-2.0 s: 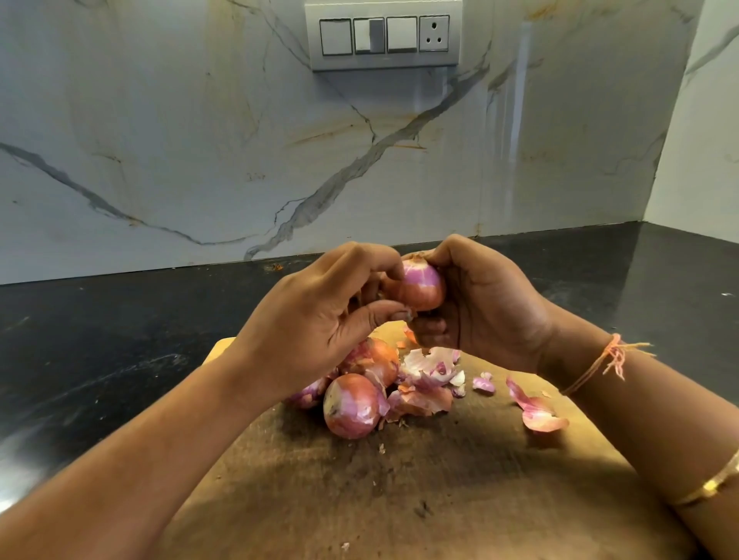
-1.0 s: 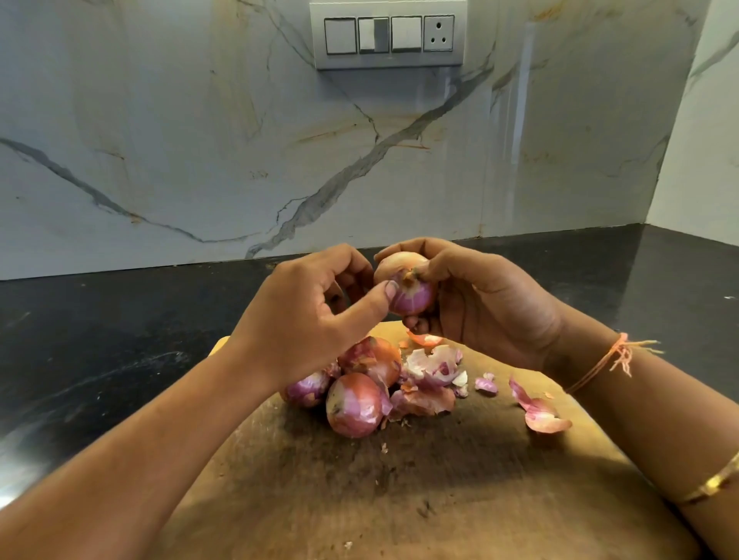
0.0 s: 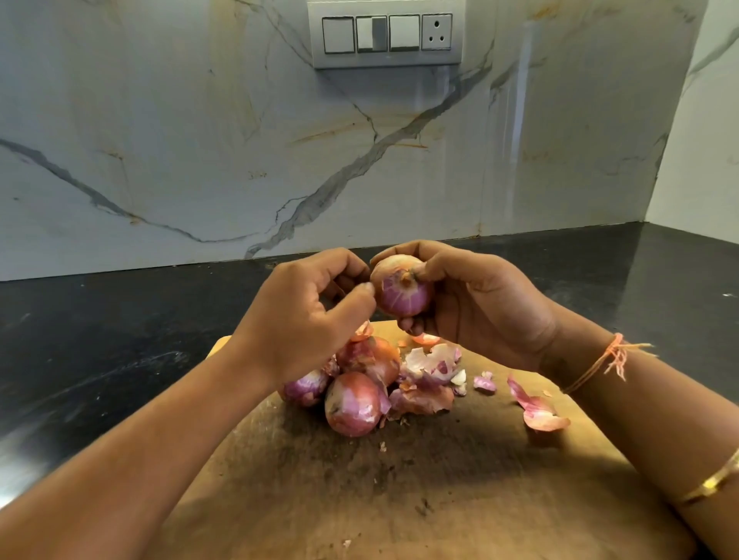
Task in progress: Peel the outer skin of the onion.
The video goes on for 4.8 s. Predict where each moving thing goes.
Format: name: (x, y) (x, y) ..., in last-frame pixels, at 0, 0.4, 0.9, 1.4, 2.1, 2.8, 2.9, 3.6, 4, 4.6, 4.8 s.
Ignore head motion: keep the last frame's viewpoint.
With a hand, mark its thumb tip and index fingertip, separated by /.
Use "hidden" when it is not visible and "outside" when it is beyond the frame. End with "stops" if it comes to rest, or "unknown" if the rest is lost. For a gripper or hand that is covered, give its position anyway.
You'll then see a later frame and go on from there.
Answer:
small red onion: (402, 285) (402, 289) (404, 281) (404, 280) (395, 273) (386, 280) (387, 281) (390, 287) (385, 292) (412, 281) (413, 289)
left hand: (379, 285)/(382, 295) (381, 289)/(382, 296) (378, 279)/(369, 292) (358, 284)/(354, 292) (389, 279)/(393, 243) (380, 279)/(367, 268) (382, 281)/(367, 271) (382, 284)/(371, 283) (355, 277)/(356, 288) (415, 309)/(400, 257) (416, 321)/(390, 285)
right hand: (418, 279)/(370, 271) (416, 282)/(371, 273) (414, 279)/(383, 263) (420, 273)/(378, 266) (400, 281)/(371, 263) (392, 304)/(370, 252) (391, 306)/(369, 254) (397, 306)/(372, 262) (391, 312)/(366, 265) (431, 262)/(379, 273) (432, 274)/(374, 281)

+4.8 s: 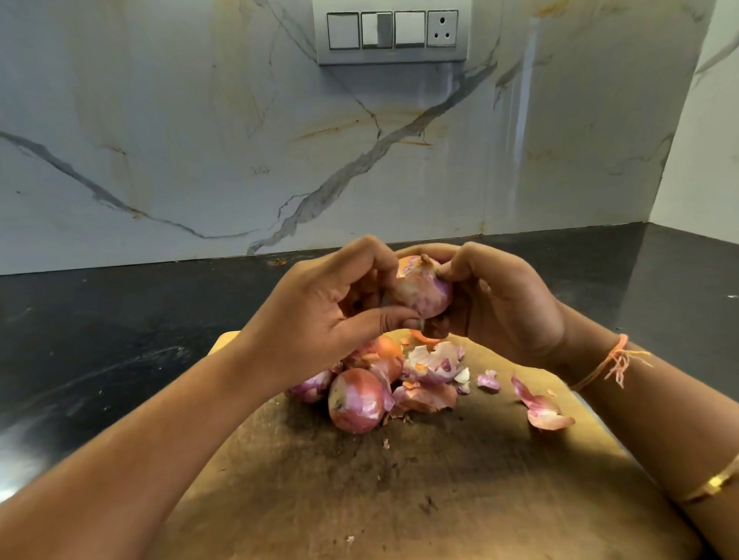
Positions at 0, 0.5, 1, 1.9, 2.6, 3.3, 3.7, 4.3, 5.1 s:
small red onion: (418, 286) (417, 284) (420, 275) (417, 274) (412, 265) (401, 273) (404, 272) (410, 268) (426, 274)
left hand: (421, 318)/(395, 282) (413, 310)/(407, 259) (408, 304)/(401, 279) (409, 301)/(397, 266) (408, 283)/(375, 247) (385, 280)/(364, 240) (380, 269)/(375, 262) (382, 281)/(375, 261) (409, 296)/(410, 268)
right hand: (438, 271)/(378, 278) (428, 264)/(391, 286) (425, 257)/(396, 285) (422, 256)/(409, 289) (426, 267)/(394, 250) (391, 280)/(393, 243) (396, 276)/(394, 243) (416, 265)/(396, 249) (426, 252)/(397, 277)

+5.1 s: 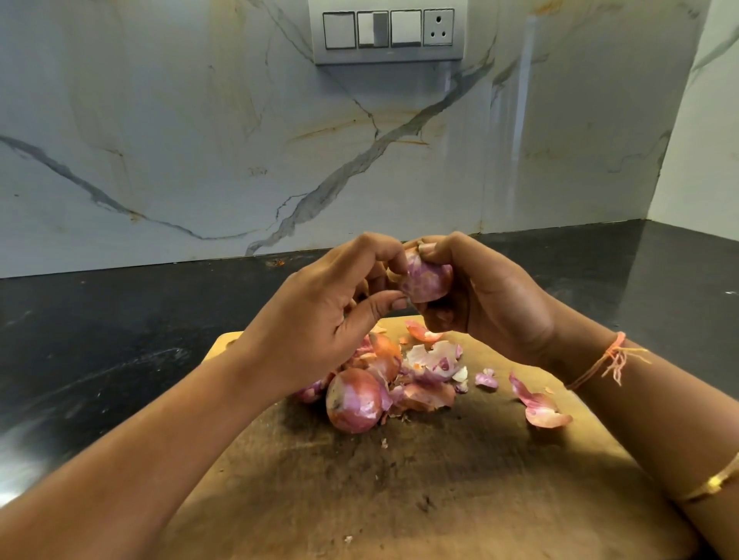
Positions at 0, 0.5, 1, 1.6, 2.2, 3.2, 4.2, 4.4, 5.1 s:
small red onion: (423, 274) (423, 271) (402, 271) (403, 276) (417, 264) (414, 270) (399, 276) (399, 278) (407, 265)
left hand: (405, 295)/(407, 267) (404, 293)/(403, 276) (381, 266)/(374, 275) (368, 270)/(363, 277) (394, 285)/(388, 255) (397, 294)/(393, 260) (385, 276)/(370, 256) (371, 275)/(363, 254) (399, 289)/(392, 244)
right hand: (422, 252)/(394, 277) (425, 250)/(394, 273) (401, 266)/(390, 243) (405, 269)/(391, 255) (417, 249)/(390, 257) (411, 249)/(395, 276) (404, 274)/(384, 255) (407, 273)/(382, 261) (410, 237)/(382, 275)

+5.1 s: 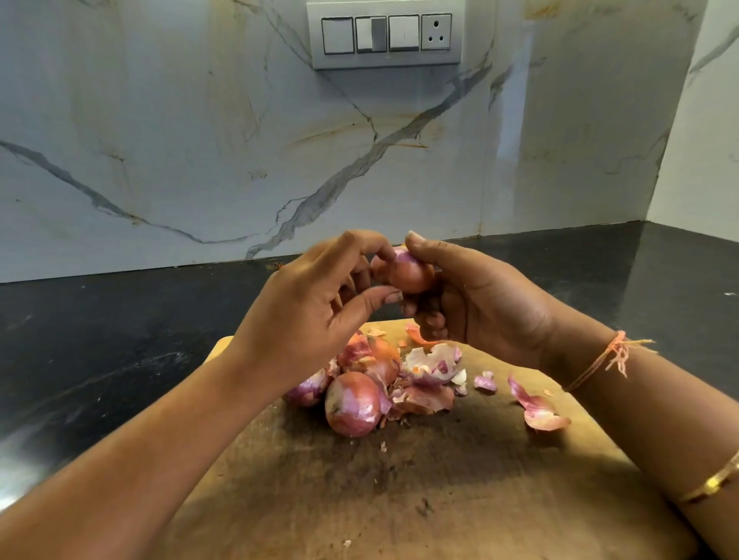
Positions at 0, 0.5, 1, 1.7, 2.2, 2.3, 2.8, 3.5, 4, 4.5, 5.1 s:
small red onion: (405, 269) (402, 263) (389, 269) (389, 275) (387, 274) (392, 272) (402, 274) (404, 275) (403, 274) (391, 258) (384, 276)
left hand: (398, 293)/(390, 248) (382, 276)/(372, 240) (383, 279)/(387, 232) (382, 289)/(381, 251) (364, 277)/(377, 255) (371, 278)/(385, 250) (399, 290)/(391, 257) (392, 291)/(382, 272) (391, 288)/(392, 255) (390, 290)/(381, 224) (395, 289)/(389, 241)
right hand: (408, 241)/(380, 279) (412, 237)/(384, 269) (399, 249)/(373, 275) (392, 275)/(374, 262) (393, 272)/(371, 268) (400, 264)/(374, 273) (414, 250)/(409, 296) (408, 248)/(417, 299) (412, 247)/(400, 296) (399, 280)/(377, 233) (387, 279)/(389, 205)

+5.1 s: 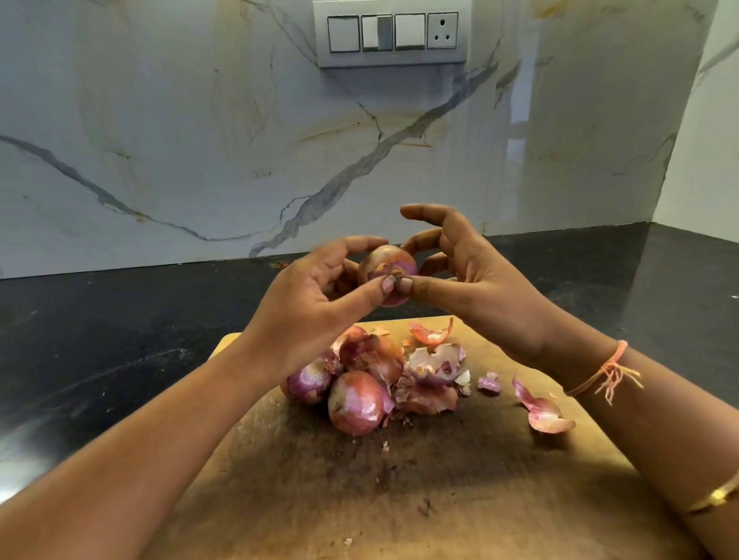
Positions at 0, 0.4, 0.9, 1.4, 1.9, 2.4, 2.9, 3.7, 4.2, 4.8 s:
small red onion: (388, 275) (396, 272) (399, 273) (402, 275) (399, 284) (394, 288) (399, 286) (397, 280) (400, 277) (397, 284)
left hand: (399, 288)/(393, 239) (400, 269)/(388, 250) (379, 258)/(380, 259) (395, 278)/(390, 249) (394, 290)/(384, 263) (363, 278)/(377, 268) (377, 280)/(390, 257) (366, 267)/(379, 257) (384, 271)/(386, 253) (372, 277)/(374, 276)
right hand: (391, 277)/(394, 204) (385, 301)/(372, 240) (390, 305)/(375, 244) (398, 304)/(380, 256) (399, 313)/(372, 262) (402, 316)/(372, 265) (398, 313)/(377, 265) (398, 306)/(379, 264) (391, 298)/(374, 258) (390, 311)/(369, 261)

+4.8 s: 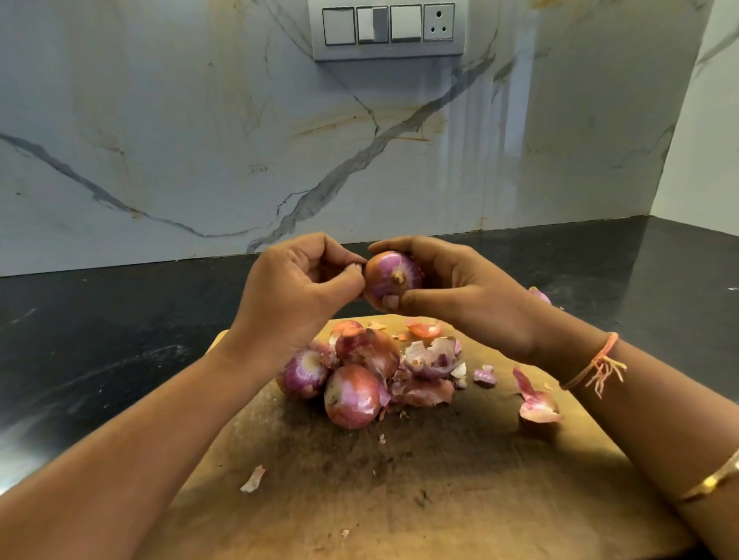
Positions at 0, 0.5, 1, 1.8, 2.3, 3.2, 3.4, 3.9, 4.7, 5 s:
small red onion: (393, 278) (395, 279) (395, 277) (392, 271) (386, 277) (386, 283) (385, 284) (384, 288) (385, 298) (384, 297)
left hand: (367, 271)/(369, 270) (390, 278)/(376, 269) (384, 268)/(373, 266) (385, 269)/(377, 253) (353, 269)/(366, 265) (365, 266)/(368, 268) (361, 262)/(363, 271) (357, 265)/(360, 278) (384, 286)/(367, 288) (373, 270)/(360, 288)
right hand: (386, 305)/(365, 256) (387, 303)/(369, 260) (385, 302)/(367, 257) (386, 301)/(371, 253) (388, 307)/(368, 257) (389, 311)/(365, 259) (388, 313)/(364, 262) (390, 316)/(360, 262) (384, 325)/(358, 266) (384, 325)/(360, 269)

